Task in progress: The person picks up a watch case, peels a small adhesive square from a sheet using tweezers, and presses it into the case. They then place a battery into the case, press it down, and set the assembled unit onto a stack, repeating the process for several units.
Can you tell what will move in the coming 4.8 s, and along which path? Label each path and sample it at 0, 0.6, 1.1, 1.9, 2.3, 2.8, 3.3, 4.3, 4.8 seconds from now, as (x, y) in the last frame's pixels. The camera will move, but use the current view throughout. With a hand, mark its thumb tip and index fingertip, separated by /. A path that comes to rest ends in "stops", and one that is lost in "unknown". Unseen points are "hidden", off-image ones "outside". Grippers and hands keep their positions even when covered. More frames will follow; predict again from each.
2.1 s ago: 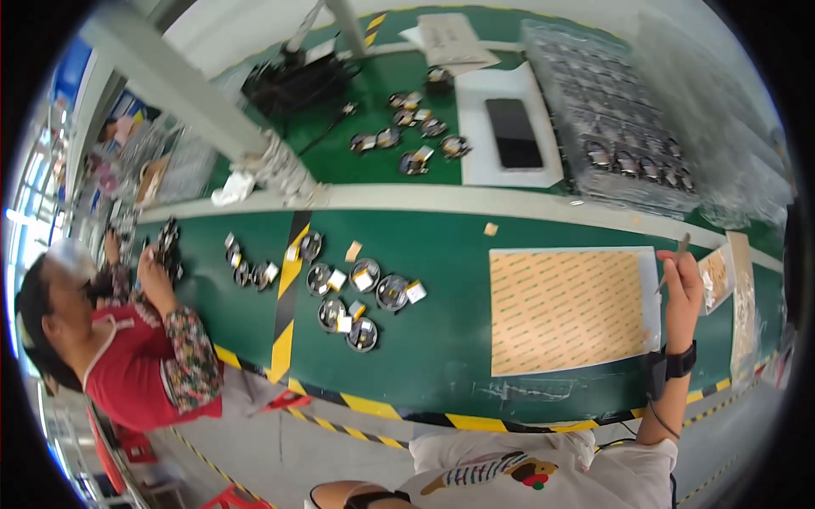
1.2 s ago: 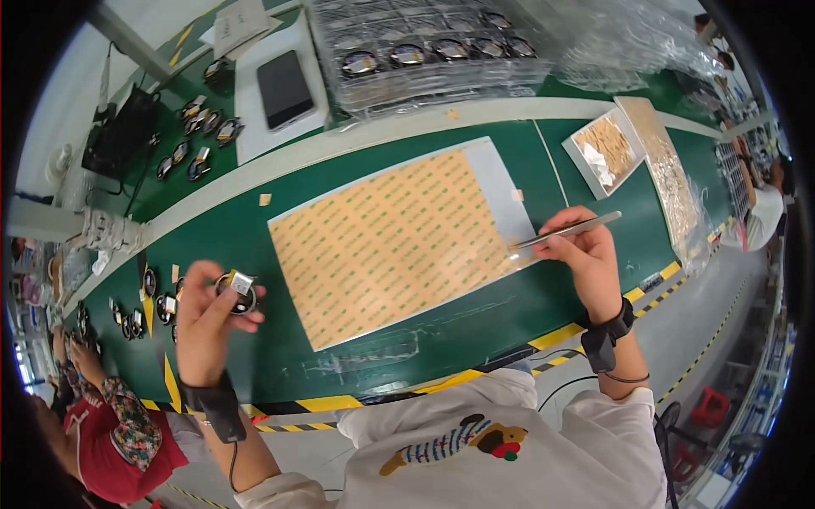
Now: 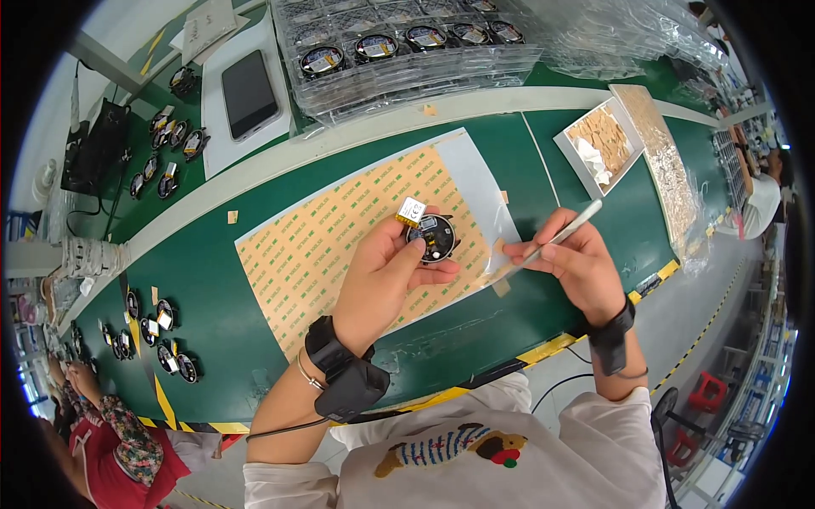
metal tweezers: (555, 239) (501, 204) (509, 241) (540, 188) (494, 250) (491, 260) (506, 264) (506, 247) (472, 259)
round black watch case with battery: (430, 238) (414, 240) (409, 252) (420, 256) (419, 246) (417, 243) (423, 249) (436, 277) (414, 287)
small tan adhesive square: (502, 286) (420, 242) (415, 247) hidden hidden hidden hidden hidden hidden
left hand: (419, 240)/(437, 216) (408, 246)/(429, 213) (423, 244)/(431, 230) (412, 256)/(435, 233) (414, 242)/(432, 221) (414, 240)/(428, 212) (427, 255)/(437, 220) (455, 291)/(447, 273) (424, 296)/(405, 280)
right hand: (545, 241)/(544, 236) (479, 210)/(478, 203) (475, 247)/(476, 237) (510, 201)/(504, 184) (451, 247)/(446, 225) (443, 247)/(452, 242) (450, 260)/(458, 260) (451, 280)/(469, 265) (436, 275)/(457, 271)

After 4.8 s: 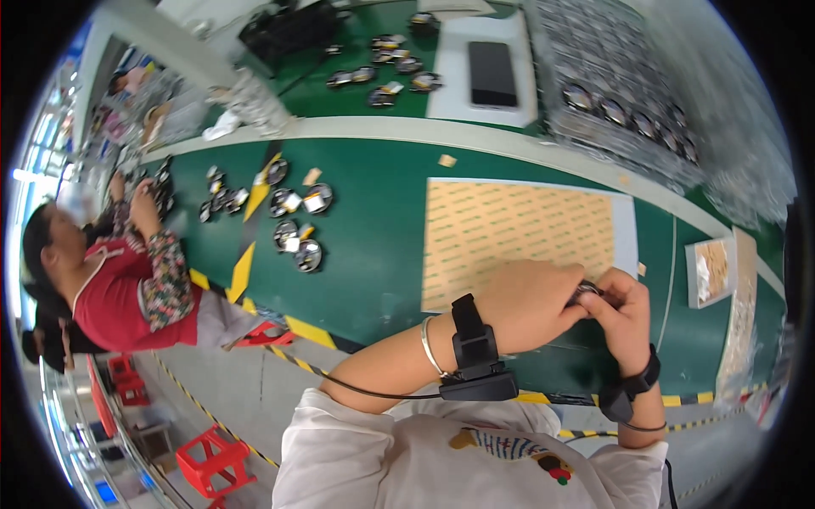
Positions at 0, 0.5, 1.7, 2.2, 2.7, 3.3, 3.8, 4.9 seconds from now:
metal tweezers: (611, 299) (596, 214) (631, 276) (656, 280) (668, 283) (646, 292) (634, 321) (649, 296)
round black watch case with battery: (585, 293) (562, 218) stops
round black watch case with battery: (308, 256) (309, 253) (583, 261) (568, 266) (573, 271) (585, 284) (579, 285) (585, 281)
small tan adhesive square: hidden hidden hidden (616, 290) (617, 298) (585, 283) (575, 285) hidden
left hand: (577, 305)/(567, 287) (305, 254)/(293, 251) (565, 254)/(584, 248) (559, 275)/(567, 259) (561, 279)/(571, 260) (575, 291)/(589, 267) (581, 285)/(586, 276) (566, 281)/(588, 267)
right hand: (581, 297)/(596, 302) (585, 228)/(590, 230) (616, 279)/(620, 266) (639, 282)/(642, 276) (651, 288)/(655, 283) (629, 288)/(633, 282) (610, 308)/(617, 304) (641, 297)/(643, 292)

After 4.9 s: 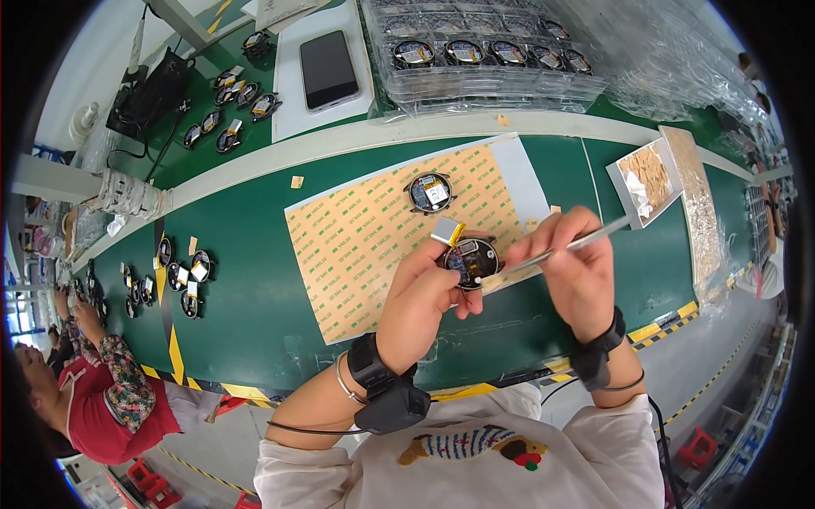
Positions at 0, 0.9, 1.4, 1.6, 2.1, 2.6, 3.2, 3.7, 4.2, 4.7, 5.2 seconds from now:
metal tweezers: (564, 249) (523, 260) (527, 281) (528, 280) (524, 246) (493, 246) (472, 149) (533, 185) (561, 226) (534, 247) (539, 257)
round black watch case with battery: (471, 262) (451, 250) (453, 251) (457, 251) (457, 260) (446, 259) (425, 181) (429, 189) stops
round black watch case with battery: (201, 266) (201, 266) (201, 266) (201, 266) (201, 266) (201, 266) (202, 261) (418, 237) (455, 265) (466, 263) (467, 258)
left hand: (455, 266)/(480, 239) (445, 256)/(463, 227) (449, 262)/(463, 227) (452, 266)/(464, 226) (460, 281)/(458, 263) (456, 272)/(446, 255) (212, 256)/(189, 247) (395, 213)/(418, 212) (448, 270)/(461, 236) (451, 277)/(467, 234) (446, 270)/(463, 224)
right hand: (552, 255)/(556, 247) (478, 258)/(485, 244) (468, 273)/(479, 267) (470, 267)/(480, 264) (475, 259)/(485, 248) (451, 261)/(451, 258) (439, 168)/(442, 156) (514, 196)/(513, 194) (543, 224)/(540, 216) (509, 257)/(513, 239) (514, 275)/(521, 258)

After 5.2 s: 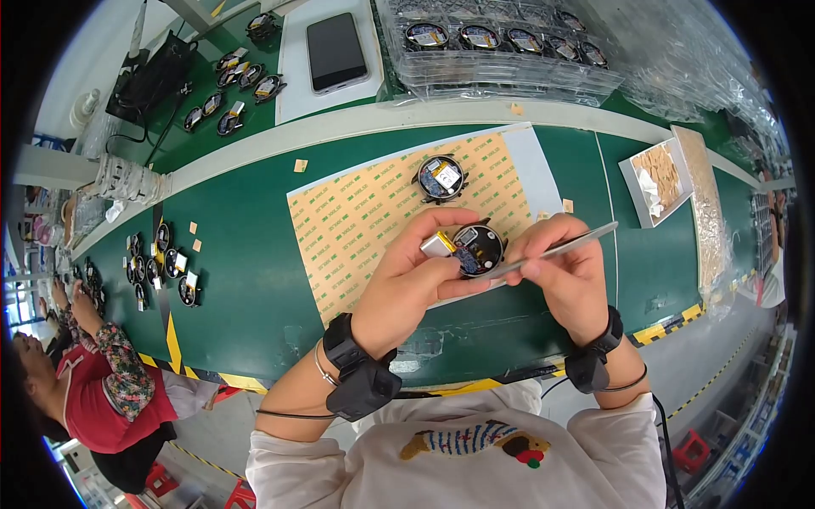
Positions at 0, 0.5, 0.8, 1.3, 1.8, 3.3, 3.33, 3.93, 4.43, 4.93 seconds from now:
metal tweezers: (551, 252) (587, 202) (595, 209) (565, 236) (548, 286) (529, 242) (529, 245) (523, 233) (515, 238) (508, 260)
round black watch case with battery: (476, 249) (458, 247) (457, 249) (477, 258) (464, 256) (447, 242) (447, 242) (458, 248) (461, 265) (458, 273)
small tan adhesive square: hidden (543, 237) (541, 253) (481, 258) (466, 253) hidden hidden hidden hidden hidden
left hand: (454, 261)/(473, 213) (454, 260)/(459, 219) (452, 262)/(460, 226) (471, 270)/(487, 235) (470, 259)/(477, 243) (439, 243)/(453, 218) (439, 243)/(453, 221) (448, 263)/(461, 225) (461, 285)/(454, 264) (462, 291)/(455, 278)
right hand: (525, 269)/(533, 252) (569, 207)/(570, 199) (582, 214)/(585, 208) (540, 239)/(546, 230) (520, 276)/(526, 269) (471, 262)/(485, 259) (469, 263)/(484, 261) (464, 251)/(493, 249) (463, 272)/(490, 267) (464, 276)/(497, 281)

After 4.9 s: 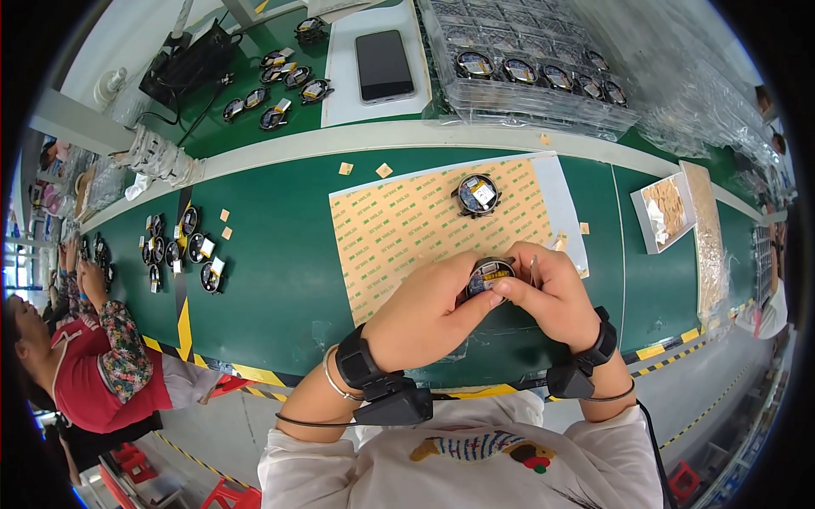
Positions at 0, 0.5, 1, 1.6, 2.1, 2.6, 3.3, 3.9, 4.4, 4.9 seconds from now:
metal tweezers: (534, 270) (505, 263) (473, 257) (464, 258) (468, 263) (473, 262) (472, 235) (504, 203) (484, 176) (430, 139)
round black watch case with battery: (489, 279) (467, 285) (446, 281) (428, 271) (441, 275) (442, 268) (451, 259) (478, 223) (459, 196) (422, 167)
left hand: (494, 294)/(487, 283) (486, 304)/(484, 295) (469, 302)/(477, 279) (457, 289)/(454, 272) (474, 290)/(471, 270) (464, 283)/(468, 262) (479, 273)/(477, 257) (202, 238)/(182, 222) unknown
right hand: (495, 282)/(523, 289) (483, 296)/(489, 294) (472, 284)/(475, 287) (464, 283)/(468, 278) (463, 281)/(475, 280) (474, 278)/(487, 277) (463, 259)/(474, 257) (494, 225)/(502, 224) (477, 200)/(487, 197) (429, 167)/(439, 166)

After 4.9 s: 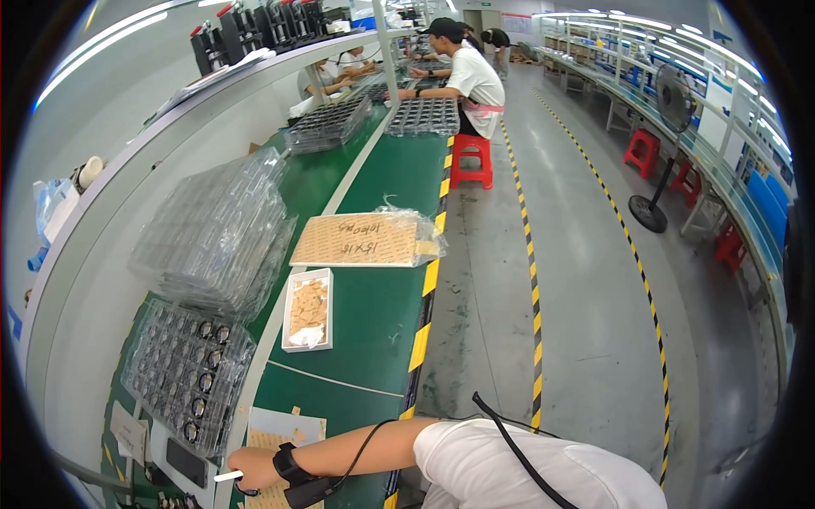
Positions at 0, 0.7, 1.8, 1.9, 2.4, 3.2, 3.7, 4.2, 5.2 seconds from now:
metal tweezers: (229, 476) (234, 459) (257, 432) (260, 433) (272, 462) (279, 405) (292, 395) (287, 403) (302, 455)
round black watch case with battery: (247, 485) (255, 470) stops
round black watch case with battery: hidden hidden (281, 499) (279, 495) (278, 491) (302, 488) stops
left hand: outside outside (276, 505)/(268, 490) (272, 500)/(265, 483) (267, 501)/(264, 476) (303, 491)/(294, 473) (304, 489)/(297, 475) (302, 488)/(294, 471) (304, 481)/(296, 470)
right hand: (244, 484)/(248, 477) (249, 462)/(250, 455) (250, 436)/(255, 451) (254, 441)/(257, 447) (278, 477)/(268, 471) (280, 419)/(275, 414) (292, 407)/(289, 405) (286, 412)/(287, 411) (298, 467)/(292, 463)

